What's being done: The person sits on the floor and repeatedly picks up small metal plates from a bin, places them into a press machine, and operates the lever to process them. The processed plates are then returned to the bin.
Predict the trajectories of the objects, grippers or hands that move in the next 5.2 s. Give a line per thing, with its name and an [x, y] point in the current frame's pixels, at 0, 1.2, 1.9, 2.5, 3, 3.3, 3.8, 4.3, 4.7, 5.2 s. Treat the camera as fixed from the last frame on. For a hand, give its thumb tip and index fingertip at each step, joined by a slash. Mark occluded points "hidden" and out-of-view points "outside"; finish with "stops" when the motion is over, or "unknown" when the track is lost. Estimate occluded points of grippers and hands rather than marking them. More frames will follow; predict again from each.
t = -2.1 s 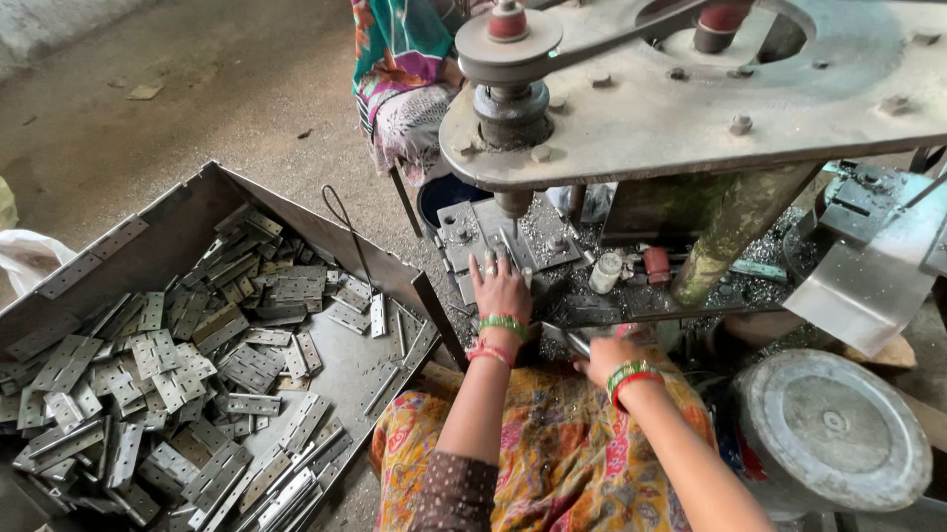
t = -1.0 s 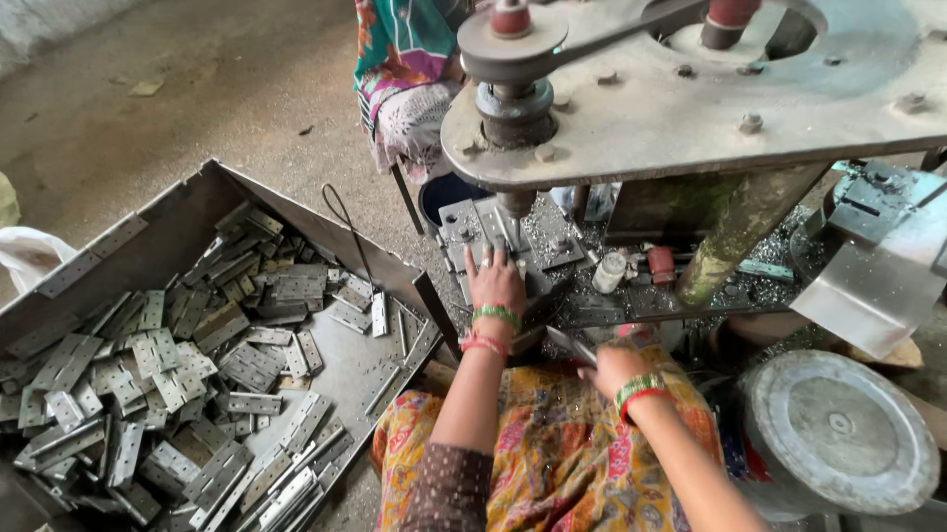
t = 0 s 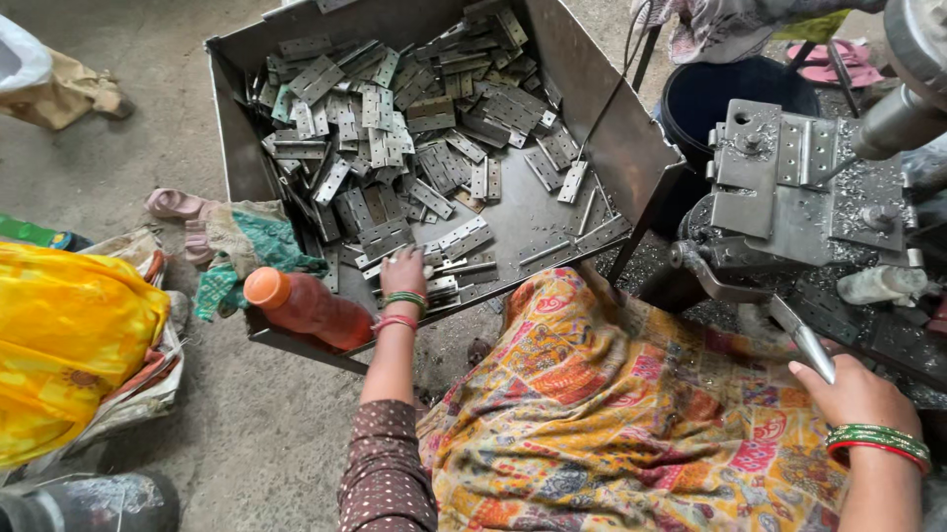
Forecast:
metal press lever handle: [806, 343] [797, 353] [785, 352] [763, 381] [766, 366] [765, 364] [767, 370] [774, 366] [757, 376] [804, 353]
steel hinge plate: hidden [510, 222] [789, 241] [786, 220] [786, 204] [781, 207] [781, 205] [798, 179] [787, 175] [793, 232]
left hand: [417, 261]/[422, 244] [493, 234]/[506, 210] [768, 297]/[765, 266] [783, 267]/[769, 239] [771, 236]/[772, 217] [766, 240]/[765, 227] [765, 241]/[760, 235] [772, 233]/[763, 230] [770, 223]/[765, 216] [782, 285]/[772, 275]
right hand: [795, 369]/[831, 377] [786, 378]/[816, 387] [774, 385]/[800, 392] [766, 399]/[782, 414] [757, 393]/[767, 416] [758, 388]/[785, 408] [754, 395]/[777, 410] [762, 396]/[778, 412] [751, 398]/[763, 421] [837, 351]/[863, 362]

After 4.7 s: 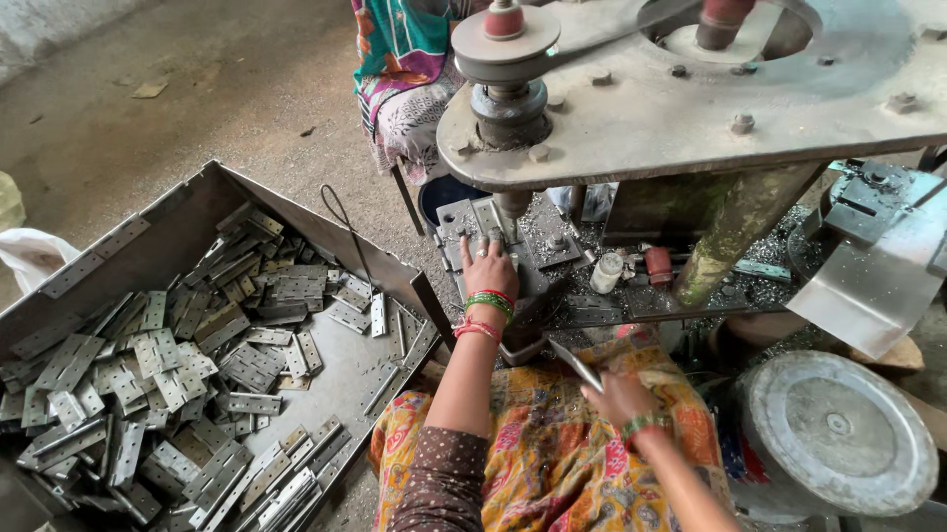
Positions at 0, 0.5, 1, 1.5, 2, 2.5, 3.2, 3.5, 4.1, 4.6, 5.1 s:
metal press lever handle: [579, 366] [577, 336] [585, 340] [583, 341] [584, 343] [578, 351] [575, 361] [577, 356] [577, 367] [576, 352] [599, 339]
steel hinge plate: [496, 225] [518, 261] [538, 293] [512, 260] [517, 260] [514, 253] [511, 258] [507, 239] [502, 237] [498, 219] [494, 217]
left hand: [506, 260]/[504, 256] [533, 299]/[528, 294] [525, 287]/[517, 275] [519, 281]/[505, 255] [537, 283]/[519, 264] [521, 285]/[516, 277] [518, 288]/[514, 279] [512, 269]/[509, 257] [506, 269]/[503, 258] [506, 256]/[507, 255] [394, 350]/[390, 331]
right hand: [583, 386]/[604, 397] [590, 323]/[610, 321] [601, 321]/[618, 317] [598, 323]/[614, 323] [595, 327]/[609, 332] [581, 385]/[602, 379] [578, 383]/[599, 380] [580, 378]/[599, 383] [582, 385]/[600, 380] [581, 378]/[603, 381] [601, 361]/[621, 356]

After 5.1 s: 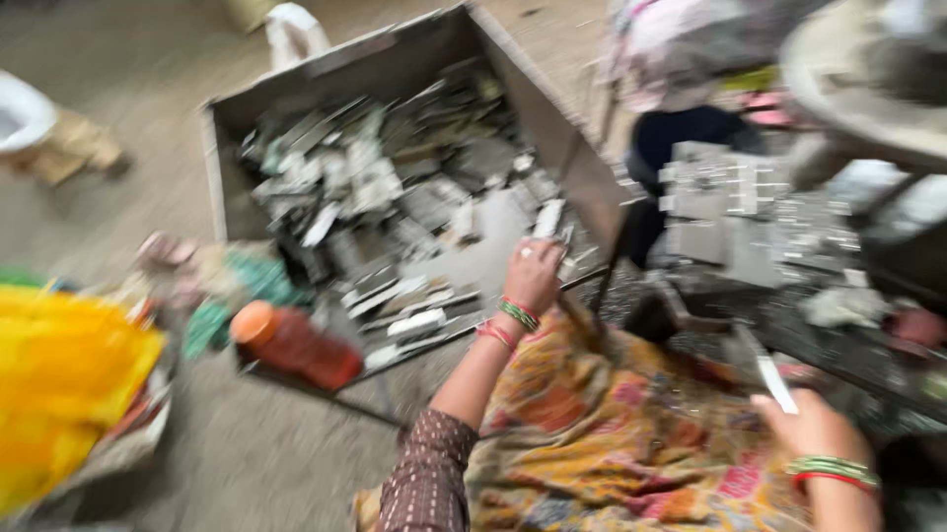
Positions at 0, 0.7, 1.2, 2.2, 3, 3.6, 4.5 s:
metal press lever handle: [771, 377] [792, 375] [766, 378] [758, 369] [738, 373] [747, 370] [743, 379]
steel hinge plate: hidden [343, 289] [479, 261] [740, 260] [735, 241] [738, 219] [751, 181]
left hand: [552, 274]/[558, 254] [366, 278]/[357, 270] [459, 265]/[469, 257] [735, 306]/[721, 288] [727, 271]/[726, 256] [723, 261]/[723, 248] [730, 239]/[726, 237]
right hand: [761, 400]/[785, 407] [779, 398]/[815, 417] [757, 402]/[788, 417] [745, 402]/[774, 405] [736, 404]/[758, 421] [738, 404]/[763, 416] [733, 415]/[751, 432]

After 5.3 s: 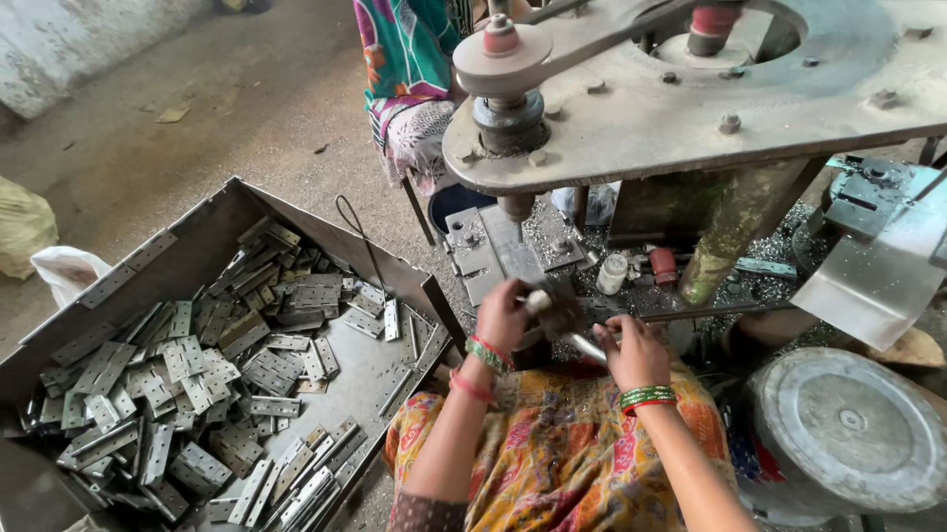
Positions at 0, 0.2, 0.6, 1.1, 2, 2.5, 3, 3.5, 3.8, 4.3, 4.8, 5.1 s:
metal press lever handle: [583, 346] [582, 347] [584, 348] [584, 350] [574, 342] [576, 351] [579, 361] [582, 350] [577, 353] [602, 350] stops
steel hinge plate: [545, 306] [512, 266] [505, 272] [496, 271] [511, 255] [511, 256] [508, 250] [504, 228] stops
steel hinge plate: hidden hidden hidden hidden hidden hidden hidden hidden hidden hidden [259, 474] [287, 447]
left hand: [532, 299]/[519, 286] [506, 278]/[498, 265] [507, 287]/[492, 267] [515, 299]/[489, 273] [520, 280]/[515, 270] [521, 285]/[515, 283] [513, 279]/[510, 270] [513, 274]/[509, 268] [509, 271]/[508, 263] [422, 365]/[416, 343] [280, 481]/[270, 460] [290, 455]/[290, 452]
right hand: [597, 328]/[613, 328] [597, 330]/[613, 330] [598, 332]/[612, 332] [596, 335]/[611, 339] [584, 344]/[605, 347] [586, 376]/[607, 371] [585, 383]/[607, 387] [589, 379]/[608, 380] [585, 380]/[606, 379] [603, 371]/[630, 370] stops

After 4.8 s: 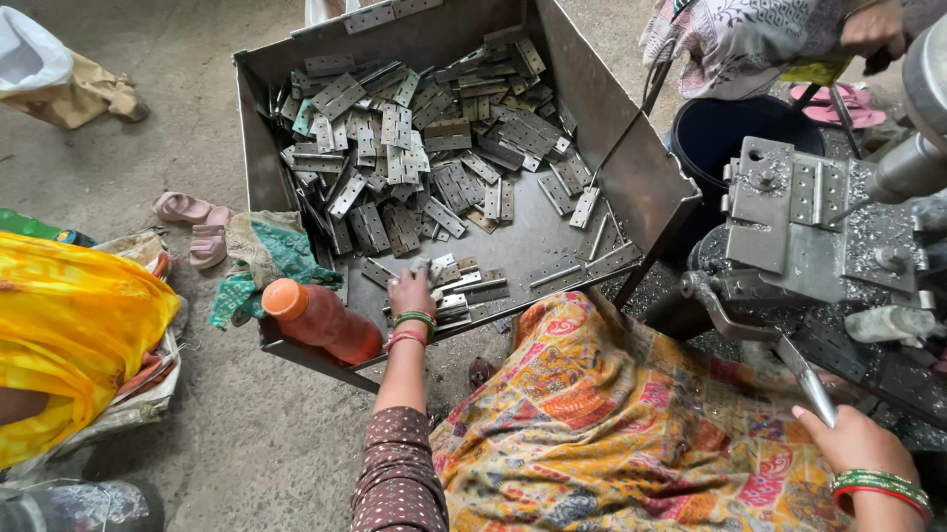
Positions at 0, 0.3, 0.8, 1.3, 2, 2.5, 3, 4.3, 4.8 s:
metal press lever handle: [811, 387] [811, 391] [792, 387] [794, 375] [775, 394] [770, 400] [767, 401] [803, 377] [814, 378]
steel hinge plate: [413, 275] [440, 268] [673, 204] [804, 269] [810, 240] [801, 230] [808, 198] [823, 307] [771, 239]
left hand: [425, 291]/[425, 269] [439, 276]/[440, 274] [635, 244]/[654, 216] [800, 324]/[782, 276] [796, 284]/[787, 276] [790, 295]/[779, 268] [791, 247]/[783, 246] [807, 319]/[811, 308] [754, 253]/[759, 215]
right hand: [797, 410]/[833, 429] [796, 410]/[826, 429] [781, 410]/[807, 425] [782, 404]/[807, 416] [769, 420]/[787, 431] [764, 428]/[778, 438] [768, 423]/[785, 440] [840, 389]/[855, 398] [837, 387]/[849, 399]

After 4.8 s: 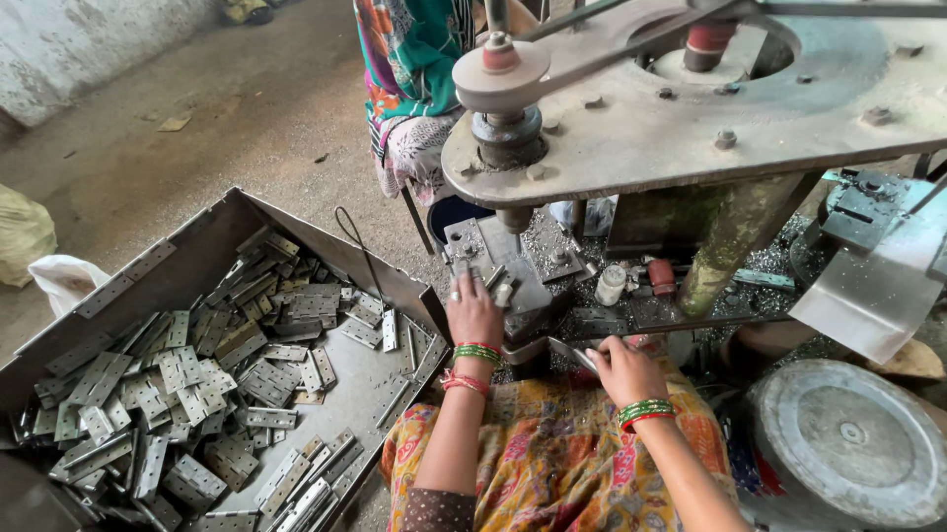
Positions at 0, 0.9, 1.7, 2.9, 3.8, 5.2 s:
metal press lever handle: [577, 355] [582, 369] [576, 355] [595, 362] [587, 362] [580, 370]
steel hinge plate: [493, 281] [512, 263] [499, 249] [496, 240] stops
steel hinge plate: hidden hidden hidden hidden [349, 400] [514, 277]
left hand: [487, 297]/[473, 271] [524, 300]/[512, 286] [506, 285]/[503, 271] [418, 400]/[416, 378] [334, 420]/[343, 400] [524, 300]/[514, 286]
right hand: [590, 352]/[604, 353] [590, 403]/[608, 396] [583, 383]/[604, 383] [599, 387]/[628, 386] [592, 385]/[621, 383] [589, 400]/[601, 395]

